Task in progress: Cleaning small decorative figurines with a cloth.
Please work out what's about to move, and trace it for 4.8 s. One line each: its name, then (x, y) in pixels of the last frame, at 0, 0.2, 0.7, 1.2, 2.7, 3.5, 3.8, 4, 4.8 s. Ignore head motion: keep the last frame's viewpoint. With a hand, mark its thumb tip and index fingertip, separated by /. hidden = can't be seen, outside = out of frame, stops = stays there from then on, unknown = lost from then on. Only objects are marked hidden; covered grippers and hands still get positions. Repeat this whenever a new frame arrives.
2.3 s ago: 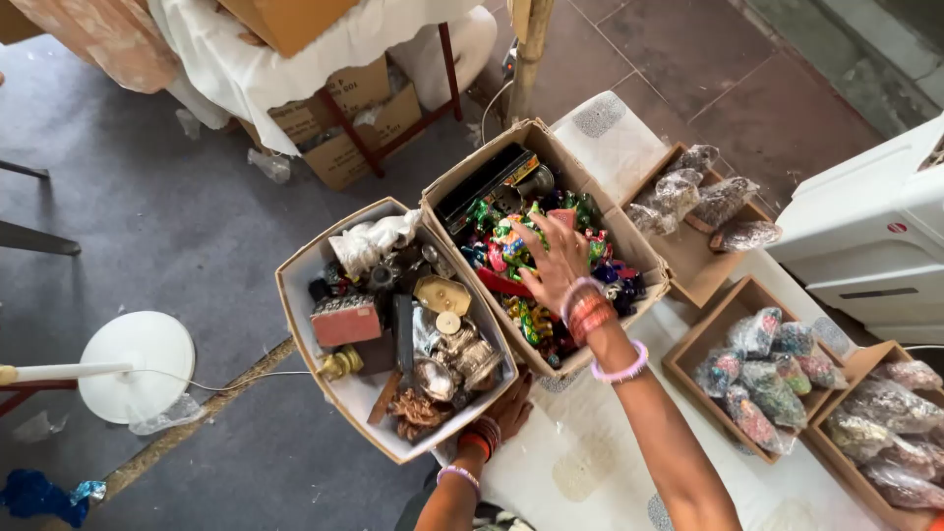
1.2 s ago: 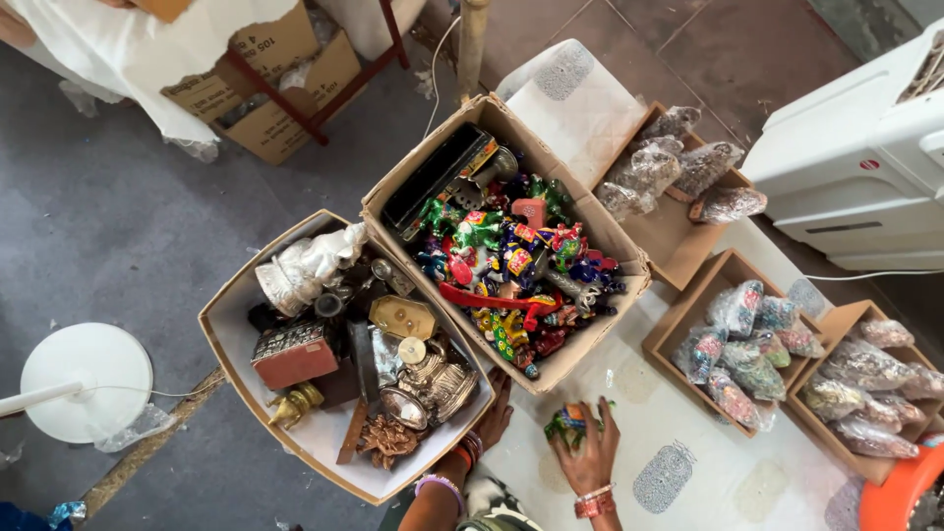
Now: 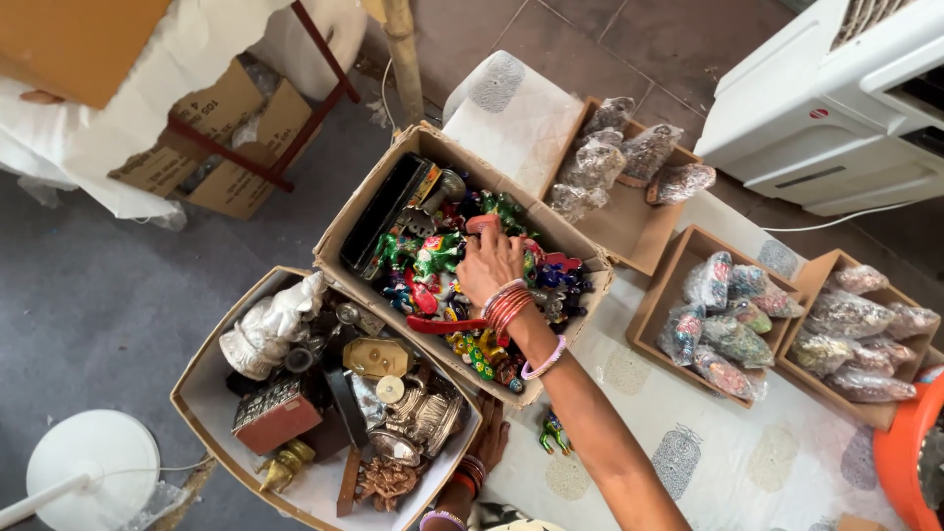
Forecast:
green painted camel figurine: (556, 437) (556, 437) (556, 437) (556, 437) (556, 437) (586, 439) (579, 445) stops
purple and orange painted animal figurine: hidden hidden (470, 256) (600, 354) (580, 359) (580, 359) (580, 359) (580, 361) (568, 377)
dark animal figurine with red saddle: hidden hidden hidden hidden (580, 336) (633, 432) (626, 446) stops
left hand: (508, 426)/(496, 395) (508, 424)/(497, 395) (504, 419)/(495, 389) (504, 410)/(494, 381) (504, 408)/(493, 376) (556, 431)/(561, 407) (579, 393)/(604, 356) (571, 372)/(573, 354) (555, 369)/(554, 356)
right hand: (461, 257)/(475, 241) (463, 261)/(472, 226) (476, 253)/(465, 238) (616, 349)/(608, 336) (630, 315)/(615, 321) (669, 465)/(653, 461) outside/(628, 530) outside outside

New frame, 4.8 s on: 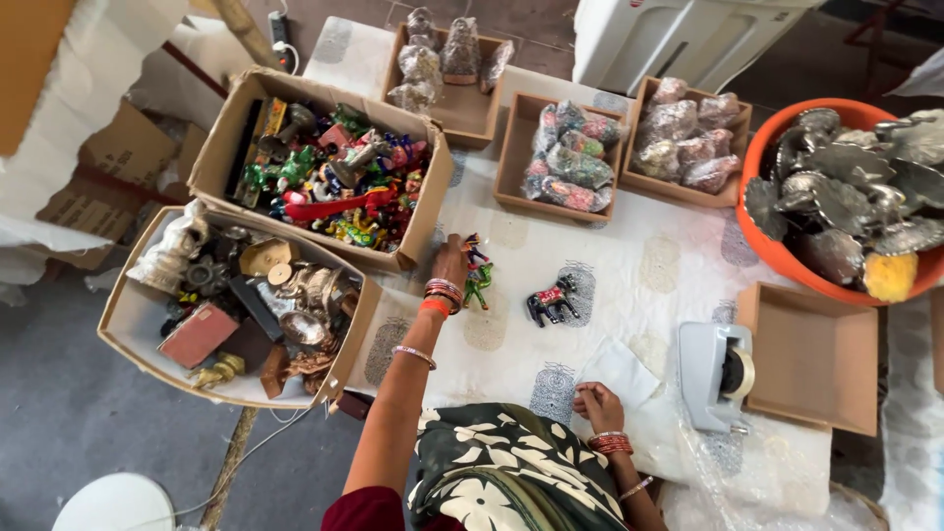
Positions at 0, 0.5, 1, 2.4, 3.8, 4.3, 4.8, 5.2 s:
green painted camel figurine: (476, 282) (483, 276) (438, 285) stops
purple and orange painted animal figurine: (470, 249) (465, 253) (445, 257) stops
dark animal figurine with red saddle: (553, 301) (553, 301) (553, 301) hidden (574, 311) (560, 343) (568, 364) (577, 354)
small white cloth: (621, 373) (621, 373) (621, 373) (609, 335) (672, 361) (598, 336) (603, 366) (601, 346)
left hand: (462, 251)/(458, 241) (488, 309)/(493, 274) (550, 294)/(543, 271) (588, 327)/(595, 321) (569, 298)/(578, 278) (563, 330)/(570, 316) (572, 348)/(580, 335) (587, 346)/(593, 328)
right hand: (584, 386)/(577, 387) (619, 408)/(619, 400) (606, 411)/(626, 385) (607, 355)/(600, 336) (688, 355)/(660, 342) (603, 323)/(609, 351) (606, 352)/(611, 346) (601, 360)/(612, 333)

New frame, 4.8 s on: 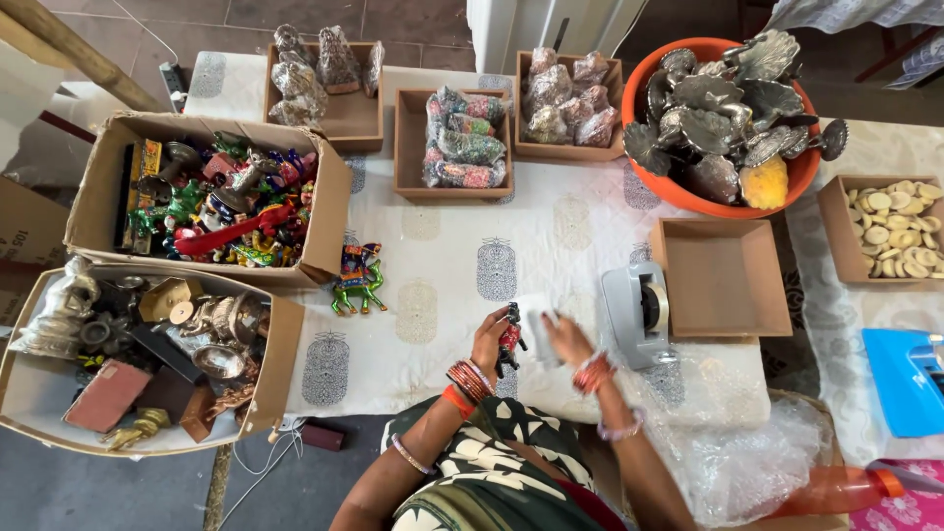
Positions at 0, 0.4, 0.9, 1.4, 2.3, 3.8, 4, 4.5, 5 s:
dark animal figurine with red saddle: (509, 339) (513, 328) (518, 312) (524, 295) (510, 274) (482, 265) (506, 287) (504, 286) (505, 275)
small white cloth: (543, 333) (526, 311) (521, 298) (548, 289) (519, 324) (524, 319) (529, 327) (518, 356) (529, 322)
left hand: (505, 322)/(512, 309) (514, 316)/(518, 297) (511, 302)/(511, 279) (521, 299)/(526, 271) (509, 285)/(510, 259) (503, 274)/(468, 245) (521, 298)/(494, 266) (520, 295)/(500, 263) (520, 281)/(505, 252)
right hand: (540, 319)/(547, 312) (524, 323)/(534, 297) (521, 316)/(521, 299) (518, 317)/(531, 294) (514, 339)/(525, 322) (521, 339)/(498, 338) (546, 295)/(515, 296) (535, 337)/(515, 339) (535, 331)/(517, 315)

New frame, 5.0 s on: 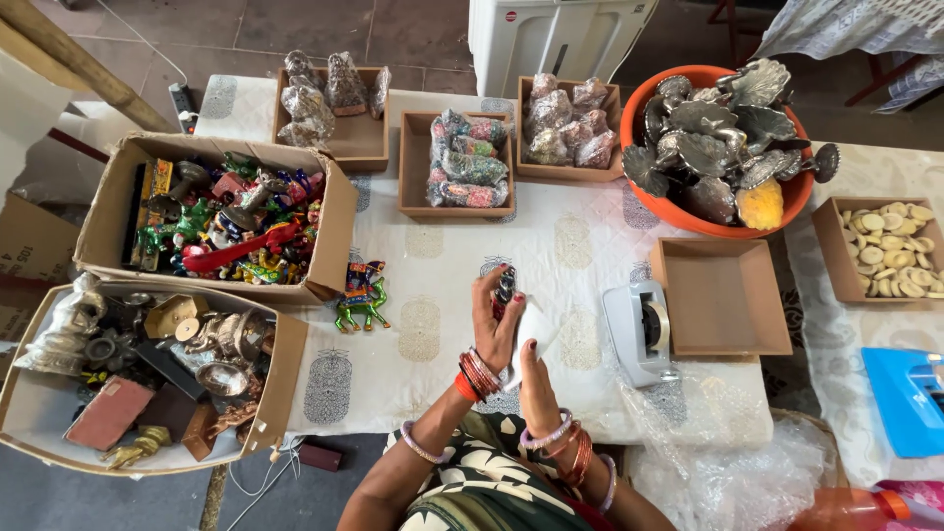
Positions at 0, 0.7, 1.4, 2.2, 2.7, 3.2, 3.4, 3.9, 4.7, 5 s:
dark animal figurine with red saddle: (504, 289) (532, 296) (518, 289) (539, 306) (503, 313) (499, 327) (506, 344) (505, 350) (490, 346) (496, 359)
small white cloth: (528, 336) (543, 264) (548, 303) (550, 268) (535, 305) (539, 313) (529, 304) (525, 306) (525, 335) (511, 333)
left hand: (519, 296)/(504, 267) (537, 304)/(533, 277) (527, 297)/(523, 269) (544, 320)/(549, 291) (496, 285)/(506, 283) (503, 312)/(516, 298) (520, 320)/(531, 319) (522, 328)/(533, 324) (512, 327)/(531, 320) (511, 324)/(524, 349)
right hand: (534, 345)/(516, 329) (555, 296)/(522, 315) (541, 334)/(536, 310) (580, 284)/(562, 277) (530, 335)/(506, 317) (535, 339)/(557, 294) (530, 321)/(549, 275) (528, 322)/(536, 283) (522, 365)/(507, 329) (513, 354)/(509, 313)

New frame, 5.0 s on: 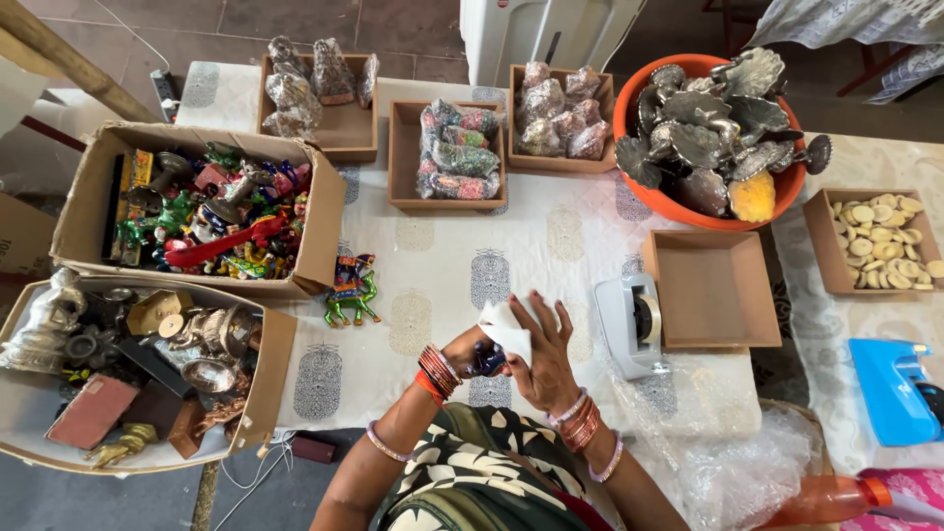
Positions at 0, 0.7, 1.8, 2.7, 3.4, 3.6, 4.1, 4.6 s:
dark animal figurine with red saddle: (490, 354) (484, 333) (495, 314) (501, 319) (500, 308) (512, 310) (510, 321) (527, 329)
small white cloth: (506, 330) (514, 342) (504, 339) (504, 351) (501, 354) (492, 355) (551, 296) (562, 288)
left hand: (504, 319)/(517, 344) (489, 311)/(510, 303) (484, 281)/(514, 291) (484, 278)/(531, 302) (490, 280)/(514, 268) (507, 291)/(536, 286) (514, 296)/(537, 275) (530, 322)/(536, 294)
right hand: (507, 352)/(503, 310) (505, 360)/(498, 338) (504, 360)/(505, 327) (506, 376)/(500, 342) (496, 372)/(488, 344) (491, 370)/(480, 340) (546, 310)/(571, 281) (558, 305)/(538, 321)

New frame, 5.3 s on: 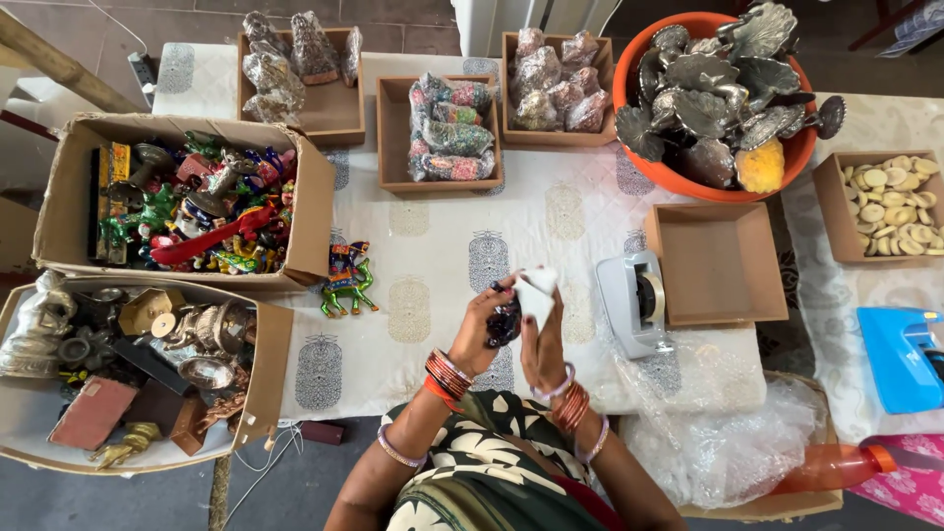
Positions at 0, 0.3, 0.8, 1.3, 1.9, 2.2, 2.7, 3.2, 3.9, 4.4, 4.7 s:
dark animal figurine with red saddle: (504, 317) (510, 322) (517, 310) (500, 310) (505, 307) (501, 298) (507, 306) (509, 317) (485, 306) (489, 307) (504, 325)
small white cloth: (537, 295) (543, 278) (553, 271) (524, 297) (527, 290) (529, 291) (536, 293) (541, 294) (511, 318) (507, 325) (546, 266)
left hand: (508, 294)/(518, 285) (515, 298)/(529, 281) (515, 300)/(520, 275) (499, 299)/(502, 273) (500, 299)/(503, 272) (499, 289)/(504, 263) (505, 297)/(509, 272) (515, 303)/(521, 279) (486, 292)/(496, 270) (485, 294)/(498, 270) (497, 300)/(521, 283)
right hand: (528, 312)/(545, 273) (535, 292)/(543, 254) (541, 291)/(539, 269) (513, 319)/(520, 290) (523, 305)/(514, 290) (523, 303)/(538, 278) (527, 312)/(509, 298) (534, 317)/(537, 288) (502, 343)/(507, 297) (496, 350)/(500, 302) (538, 284)/(549, 253)

